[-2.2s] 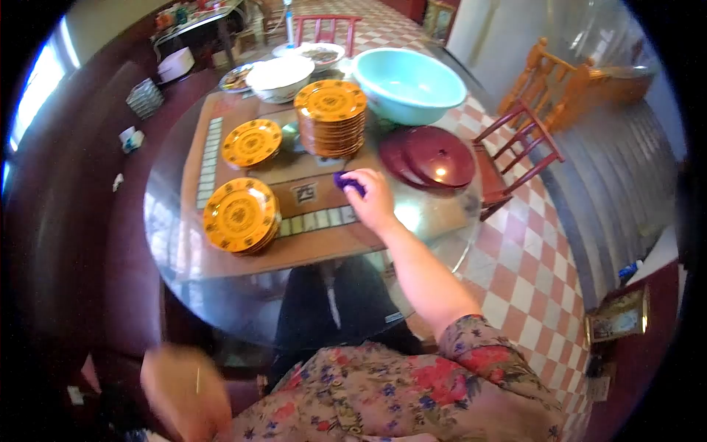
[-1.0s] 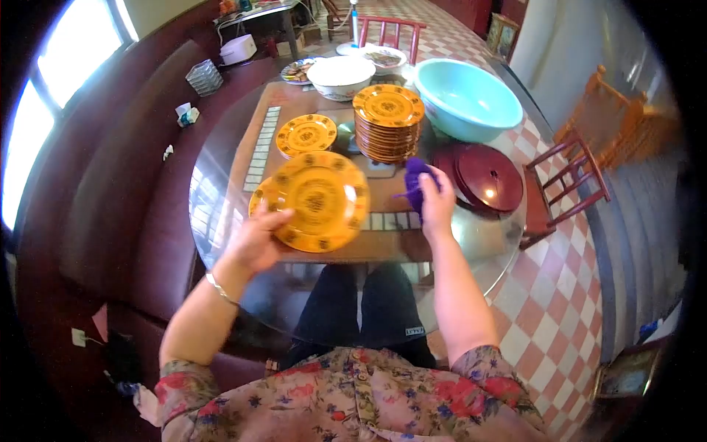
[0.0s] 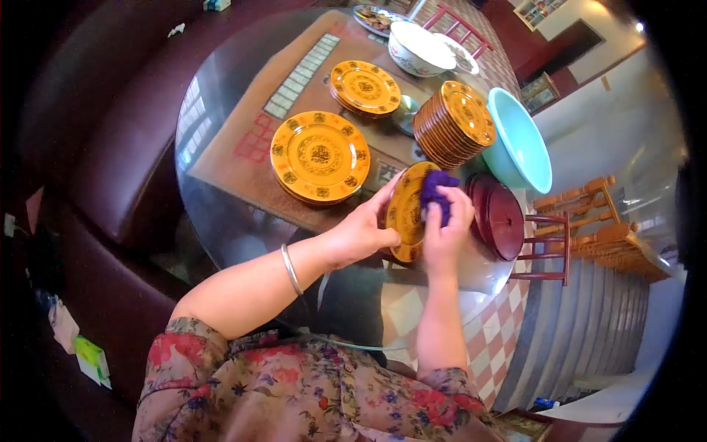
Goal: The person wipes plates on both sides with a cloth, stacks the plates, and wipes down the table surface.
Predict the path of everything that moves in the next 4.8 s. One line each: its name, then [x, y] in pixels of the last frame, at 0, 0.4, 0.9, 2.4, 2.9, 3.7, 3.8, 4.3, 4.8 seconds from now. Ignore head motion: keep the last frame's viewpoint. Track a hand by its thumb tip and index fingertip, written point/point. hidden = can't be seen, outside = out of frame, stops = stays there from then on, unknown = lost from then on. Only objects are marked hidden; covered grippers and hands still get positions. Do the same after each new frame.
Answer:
purple cloth: [437, 192] [430, 194] [447, 194] [465, 203] [456, 206] [443, 199] stops
amber patterned plate: [416, 211] [410, 205] [409, 201] [426, 217] [431, 186] [379, 88] [377, 89] stops
amber patterned plate: [319, 155] [319, 155] [319, 155] [319, 155] [319, 155] [319, 155] [319, 155] [319, 155] [337, 151]
left hand: [401, 242]/[406, 175] [397, 233]/[404, 166] [392, 224]/[396, 165] [412, 259]/[424, 237] [406, 212]/[405, 175] [350, 103]/[371, 99] [349, 104]/[372, 97] [307, 114]/[292, 92] [322, 133]/[321, 130]
right hand: [432, 207]/[441, 191] [423, 206]/[434, 189] [443, 204]/[451, 190] [458, 211]/[466, 198] [462, 202]/[465, 193] [445, 199]/[449, 190] stops

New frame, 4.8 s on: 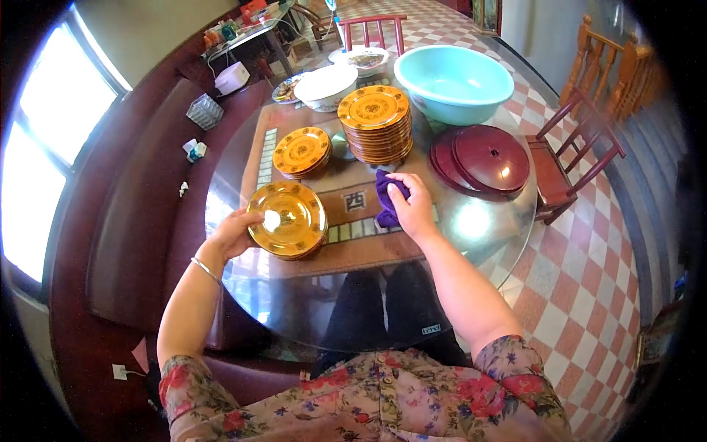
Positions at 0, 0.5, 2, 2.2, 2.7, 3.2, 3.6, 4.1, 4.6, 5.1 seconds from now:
purple cloth: [388, 197] [356, 198] [406, 182] [355, 217] [347, 218] [350, 210] [396, 196] [393, 192] [394, 197] [394, 200]
amber patterned plate: [286, 218] [358, 212] [388, 230] [354, 212] [371, 212] [344, 205] [288, 157] [296, 153] [299, 147] [299, 147]
left hand: [265, 215]/[271, 212] [351, 244]/[343, 207] [358, 249]/[372, 228] [364, 248]/[358, 223] [370, 261]/[371, 238] [336, 235]/[344, 222] [287, 181]/[284, 167] [292, 177]/[302, 159] [296, 183]/[278, 151] [270, 238]/[263, 246]
right hand: [390, 187]/[391, 178] [362, 231]/[350, 209] [422, 169]/[386, 187] [363, 228]/[354, 205] [336, 254]/[325, 244] [338, 239]/[337, 224] [396, 181]/[398, 173] stops

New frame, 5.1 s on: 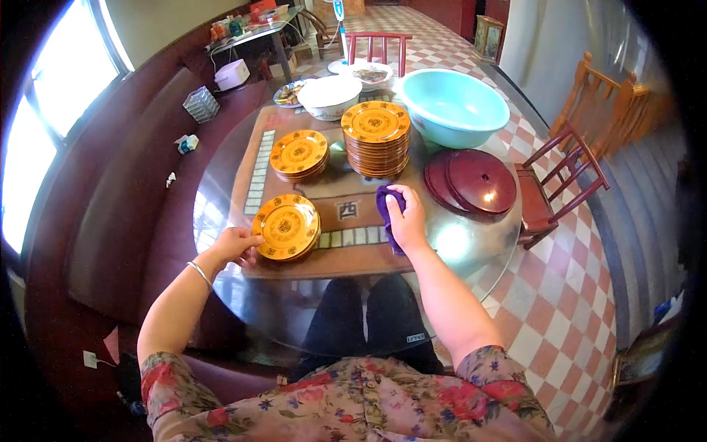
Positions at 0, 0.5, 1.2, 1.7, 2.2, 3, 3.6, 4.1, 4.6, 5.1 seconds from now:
purple cloth: [389, 212] [389, 212] [410, 194] [358, 212] [344, 222] [406, 205] [365, 206] [387, 218] [365, 212] [392, 210]
amber patterned plate: [285, 227] [283, 228] [355, 218] [365, 237] [337, 207] [377, 235] [356, 234] [365, 238] [328, 211] [294, 158]
left hand: [261, 238]/[253, 245] [266, 239]/[256, 236] [340, 244]/[331, 211] [354, 260]/[350, 224] [325, 232]/[319, 208] [341, 259]/[364, 234] [358, 267]/[362, 242] [362, 273]/[368, 250] [293, 217]/[323, 210] [288, 176]/[289, 176]
right hand: [389, 198]/[392, 189] [389, 197]/[391, 189] [424, 186]/[423, 168] [348, 227]/[346, 211] [337, 239]/[338, 224] [402, 198]/[385, 196] [366, 210]/[369, 197] [379, 198]/[386, 189] [363, 215]/[368, 203] [403, 188]/[405, 186]

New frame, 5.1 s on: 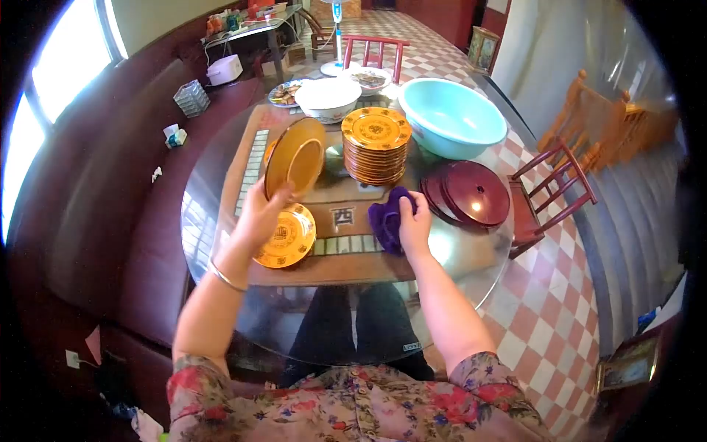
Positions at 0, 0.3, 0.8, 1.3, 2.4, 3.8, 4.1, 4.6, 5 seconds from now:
purple cloth: [390, 219] [389, 218] [387, 217] [386, 220] [405, 215] [400, 214] [392, 233] [406, 231] [342, 235]
amber patterned plate: [283, 234] [283, 234] [283, 234] [280, 233] [338, 216] [340, 220] [363, 222] [371, 248] [344, 222]
left hand: [291, 181]/[291, 180] [290, 187]/[303, 165] [306, 187]/[306, 150] [256, 240]/[242, 239] [318, 246]/[318, 215] [319, 243]/[315, 214] [323, 249]/[309, 206] [339, 262]/[358, 249] [344, 267]/[345, 239]
right hand: [402, 198]/[404, 195] [398, 201]/[402, 195] [393, 202]/[398, 195] [392, 201]/[397, 195] [427, 192]/[425, 189] [404, 196]/[391, 189] [387, 211]/[383, 203] [411, 201]/[391, 211] [337, 254]/[322, 227]

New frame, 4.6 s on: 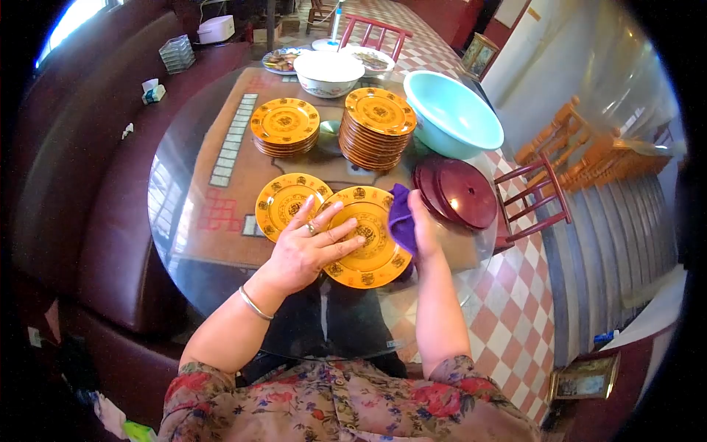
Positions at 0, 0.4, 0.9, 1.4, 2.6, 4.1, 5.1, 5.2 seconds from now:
purple cloth: [402, 223] [344, 220] [350, 209] [323, 241] [385, 200] [379, 209] [365, 213] [367, 208]
amber patterned plate: [365, 236] [341, 205] [352, 220] [328, 191] [327, 204] [285, 117] stops
amber patterned plate: [294, 207] [294, 207] [294, 207] [294, 207] [294, 207] [294, 207] [332, 198] [332, 200]
left hand: [334, 249]/[357, 237] [338, 255]/[341, 224] [341, 267]/[350, 237] [296, 209]/[320, 204] [292, 202]/[318, 197] [295, 157]/[295, 114] [331, 227]/[322, 191] [328, 233]/[325, 194]
right hand: [412, 192]/[389, 200] [334, 241]/[324, 210] [341, 227]/[329, 201] [335, 248]/[327, 230] [384, 195]/[393, 183] [384, 193]/[391, 184] [364, 215]/[369, 192] [370, 208]/[376, 189]

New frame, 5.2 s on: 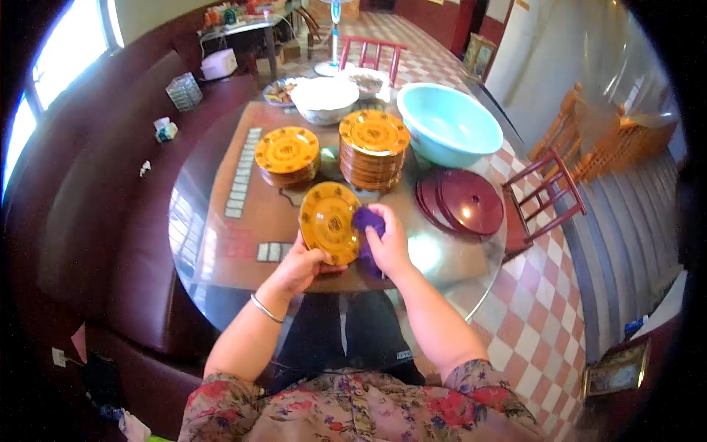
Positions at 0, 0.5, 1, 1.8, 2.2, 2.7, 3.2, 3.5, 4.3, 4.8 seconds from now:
purple cloth: [368, 228] [358, 229] [323, 244] [398, 211] [398, 211] [397, 220] [366, 226] [355, 228] [351, 228] [326, 237]
amber patterned plate: [333, 223] [349, 240] [353, 235] [344, 229] [367, 236] [351, 226] [351, 236] [353, 254] [346, 230] [324, 216]
left hand: [330, 254]/[326, 219] [342, 268]/[350, 243] [342, 274]/[349, 248] [320, 259]/[330, 227] [323, 262]/[312, 202] [341, 258]/[342, 245] [350, 270]/[354, 249] [354, 284]/[363, 266] [316, 233]/[342, 235] [287, 223]/[322, 219]
right hand: [371, 227]/[375, 209] [364, 232]/[363, 214] [335, 255]/[329, 234] [408, 201]/[400, 194] [390, 209]/[388, 199] [434, 196]/[401, 190] [373, 229]/[374, 213] [358, 230]/[360, 216] [356, 247]/[346, 230] [327, 272]/[305, 250]

